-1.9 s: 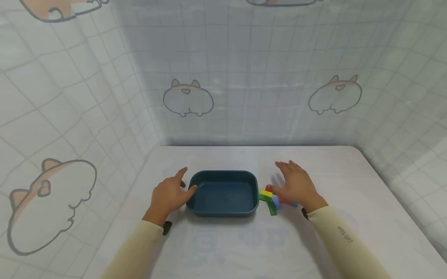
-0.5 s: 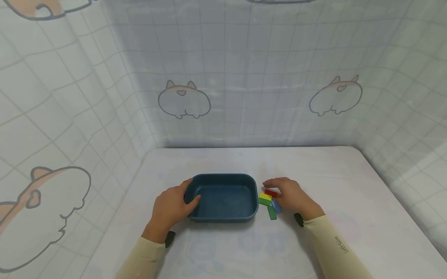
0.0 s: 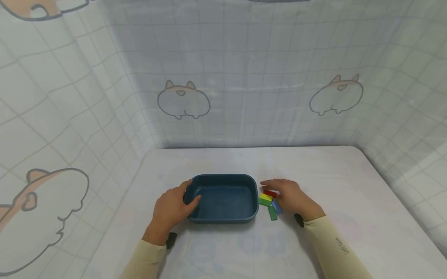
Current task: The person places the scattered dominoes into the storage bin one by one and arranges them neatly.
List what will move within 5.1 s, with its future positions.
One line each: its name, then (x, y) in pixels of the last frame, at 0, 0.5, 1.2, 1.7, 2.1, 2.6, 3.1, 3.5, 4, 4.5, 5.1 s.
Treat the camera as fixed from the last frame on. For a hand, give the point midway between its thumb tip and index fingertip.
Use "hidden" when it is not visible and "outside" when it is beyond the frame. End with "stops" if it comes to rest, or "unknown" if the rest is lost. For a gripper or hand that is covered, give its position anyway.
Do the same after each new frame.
red domino: (270, 194) (270, 194) (269, 195) (269, 194) (270, 191) (271, 189) (260, 171) (235, 169) (210, 178) (197, 188) (197, 193)
right hand: (263, 192) (264, 194) (264, 196) (263, 194) (264, 190) (266, 187) (254, 171) (229, 169) (203, 180) (192, 192) (190, 199)

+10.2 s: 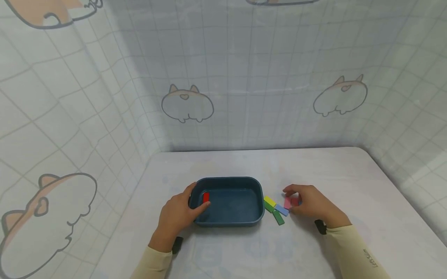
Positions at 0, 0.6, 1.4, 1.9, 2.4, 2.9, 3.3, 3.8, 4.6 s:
pink domino: (288, 203) (288, 203) (285, 211) (287, 203) (284, 198) (278, 191) (264, 180) (239, 173) (205, 180)
right hand: (282, 202) (279, 210) (279, 210) (280, 203) (277, 199) (272, 190) (257, 180) (233, 173) (201, 180)

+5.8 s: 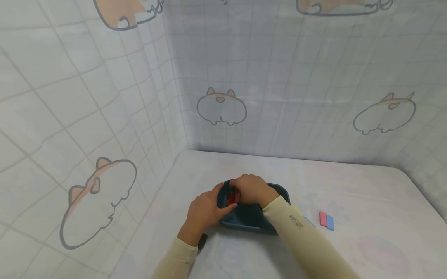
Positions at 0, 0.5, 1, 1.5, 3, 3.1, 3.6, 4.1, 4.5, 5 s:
right hand: (228, 198) (229, 200) (229, 200) (229, 200) (291, 197) (294, 201) (307, 211) (316, 215) stops

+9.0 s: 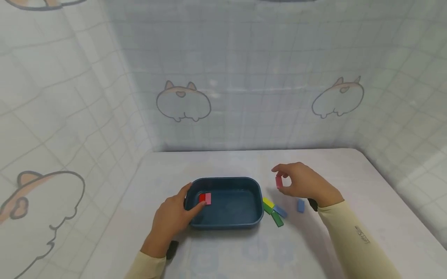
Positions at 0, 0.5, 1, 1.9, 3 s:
pink domino: (279, 181) (256, 175) (228, 180) (210, 194) (212, 197)
right hand: (272, 183) (247, 175) (219, 181) (201, 197) (203, 198)

